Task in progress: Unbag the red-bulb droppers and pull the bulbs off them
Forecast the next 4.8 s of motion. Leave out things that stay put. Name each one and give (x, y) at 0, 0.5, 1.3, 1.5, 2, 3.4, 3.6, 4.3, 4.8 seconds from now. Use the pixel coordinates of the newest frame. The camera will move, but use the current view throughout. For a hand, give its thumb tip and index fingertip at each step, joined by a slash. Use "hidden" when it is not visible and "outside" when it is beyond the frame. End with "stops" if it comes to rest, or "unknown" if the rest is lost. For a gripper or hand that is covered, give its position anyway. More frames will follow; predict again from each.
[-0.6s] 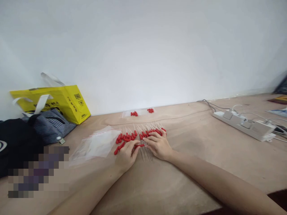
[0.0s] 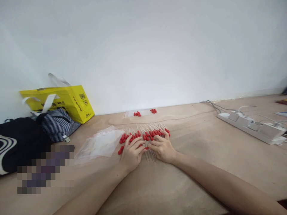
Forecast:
red rubber bulb: (147, 148) (147, 150) (118, 144) (118, 144) (120, 152) hidden hidden hidden hidden
glass dropper tube: (151, 148) (151, 149) (154, 141) (153, 144) hidden hidden hidden hidden hidden
red rubber bulb: hidden hidden hidden hidden hidden (145, 149) (145, 151) (145, 154) (137, 150)
glass dropper tube: hidden hidden hidden hidden hidden (150, 148) (150, 150) (150, 153) (151, 141)
left hand: (145, 148)/(147, 150) (145, 149)/(148, 151) (121, 142)/(123, 138) (124, 141)/(124, 141) (115, 140)/(114, 136) (145, 149)/(146, 149) (144, 151)/(145, 153) (143, 154)/(146, 155) (135, 152)/(138, 148)
right hand: (151, 146)/(149, 149) (152, 148)/(150, 151) (159, 144)/(152, 145) (157, 145)/(152, 147) (149, 156)/(150, 152) (152, 147)/(150, 148) (153, 149)/(151, 151) (154, 152)/(153, 154) (158, 144)/(153, 143)

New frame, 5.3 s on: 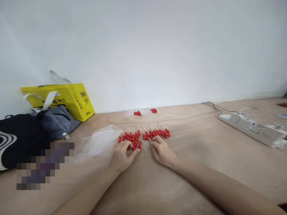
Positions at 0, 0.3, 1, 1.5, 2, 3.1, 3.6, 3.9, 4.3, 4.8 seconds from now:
red rubber bulb: hidden hidden hidden (124, 131) (144, 148) (126, 142) (117, 145) hidden hidden hidden
glass dropper tube: hidden hidden hidden (127, 124) (150, 147) (152, 141) (153, 144) hidden hidden hidden
left hand: (137, 148)/(131, 150) (124, 137)/(123, 138) (125, 134)/(122, 135) (123, 133)/(122, 138) (141, 149)/(143, 149) (125, 144)/(128, 141) (124, 144)/(120, 146) (118, 138)/(117, 140) (124, 134)/(117, 138) (134, 144)/(133, 146)
right hand: (154, 146)/(150, 148) (149, 152)/(148, 150) (148, 155)/(148, 142) (151, 148)/(150, 141) (150, 147)/(146, 145) (158, 143)/(152, 141) (155, 146)/(151, 148) (148, 155)/(148, 152) (150, 150)/(150, 146) (152, 146)/(150, 135)

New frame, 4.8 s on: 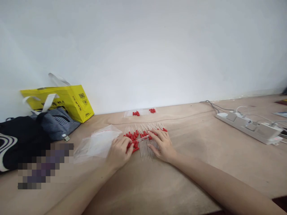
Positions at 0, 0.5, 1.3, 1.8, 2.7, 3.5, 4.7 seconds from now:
red rubber bulb: (133, 142) (142, 149) (141, 152) (129, 150) (111, 145) hidden hidden
glass dropper tube: (143, 138) (146, 148) (146, 151) (154, 142) (139, 141) hidden hidden
left hand: (132, 144)/(131, 145) (142, 150)/(143, 147) (141, 152)/(141, 155) (131, 150)/(133, 150) (117, 140)/(116, 139) (124, 135)/(120, 138) (142, 150)/(145, 146)
right hand: (150, 145)/(147, 135) (148, 147)/(146, 148) (149, 149)/(149, 151) (155, 144)/(153, 146) (141, 147)/(140, 150) (154, 144)/(157, 149) (150, 147)/(144, 147)

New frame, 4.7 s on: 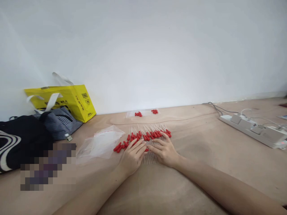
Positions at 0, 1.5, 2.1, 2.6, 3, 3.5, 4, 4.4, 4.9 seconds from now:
red rubber bulb: (146, 150) (113, 141) hidden hidden hidden hidden hidden hidden hidden
red rubber bulb: hidden hidden hidden (121, 129) (132, 143) (145, 148) (145, 152) (145, 153) (130, 140)
glass dropper tube: hidden hidden hidden (122, 121) (140, 133) (150, 147) (150, 151) (150, 153) (150, 141)
left hand: (145, 151)/(149, 147) (121, 138)/(119, 140) (131, 133)/(127, 136) (121, 130)/(119, 135) (134, 142)/(134, 145) (143, 149)/(143, 149) (145, 151)/(146, 150) (146, 153)/(146, 153) (128, 141)/(131, 136)
right hand: (154, 148)/(148, 148) (147, 149)/(146, 151) (147, 173)/(143, 149) (147, 166)/(142, 149) (154, 150)/(152, 140) (151, 146)/(149, 146) (150, 150)/(151, 151) (151, 151)/(152, 152) (157, 143)/(152, 142)

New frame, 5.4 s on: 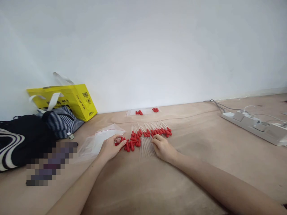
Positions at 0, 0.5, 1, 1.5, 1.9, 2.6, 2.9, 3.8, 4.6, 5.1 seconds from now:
red rubber bulb: hidden hidden hidden (135, 146) (143, 151) (145, 152) (145, 153) (118, 139) (114, 138) hidden
glass dropper tube: hidden hidden hidden (145, 138) (149, 150) (151, 152) (151, 153) (152, 138) hidden hidden
left hand: (125, 140)/(122, 138) (130, 132)/(127, 136) unknown
right hand: (156, 144)/(151, 145) (151, 146)/(150, 146) (156, 140)/(154, 141) (153, 144)/(150, 134) (150, 148)/(146, 147) (153, 149)/(150, 151) (152, 150)/(150, 150) (159, 142)/(153, 139) (150, 153)/(151, 149) (153, 154)/(152, 143)

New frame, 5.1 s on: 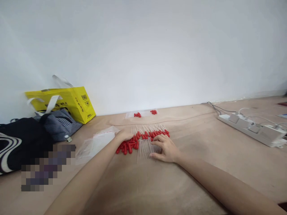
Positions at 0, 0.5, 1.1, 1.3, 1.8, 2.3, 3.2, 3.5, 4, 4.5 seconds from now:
red rubber bulb: hidden (120, 127) (138, 148) (142, 148) (143, 148) (145, 152) (114, 140) (108, 144) hidden hidden
glass dropper tube: hidden (121, 118) (146, 143) (147, 146) (148, 147) (150, 152) (153, 138) (153, 142) hidden hidden
left hand: (133, 135)/(131, 136) (121, 128)/(121, 130) (137, 148)/(138, 149) (141, 149)/(141, 149) (142, 148)/(143, 150) (141, 152)/(144, 154) (113, 142)/(112, 141) (115, 142)/(113, 144) (133, 136)/(132, 137) unknown
right hand: (151, 156)/(150, 145) (155, 159)/(152, 143) (152, 149)/(150, 139) (149, 148)/(146, 145) (148, 147)/(148, 148) (149, 151)/(150, 152) (159, 143)/(154, 144) (159, 145)/(154, 146) (152, 149)/(152, 147) (156, 143)/(154, 142)

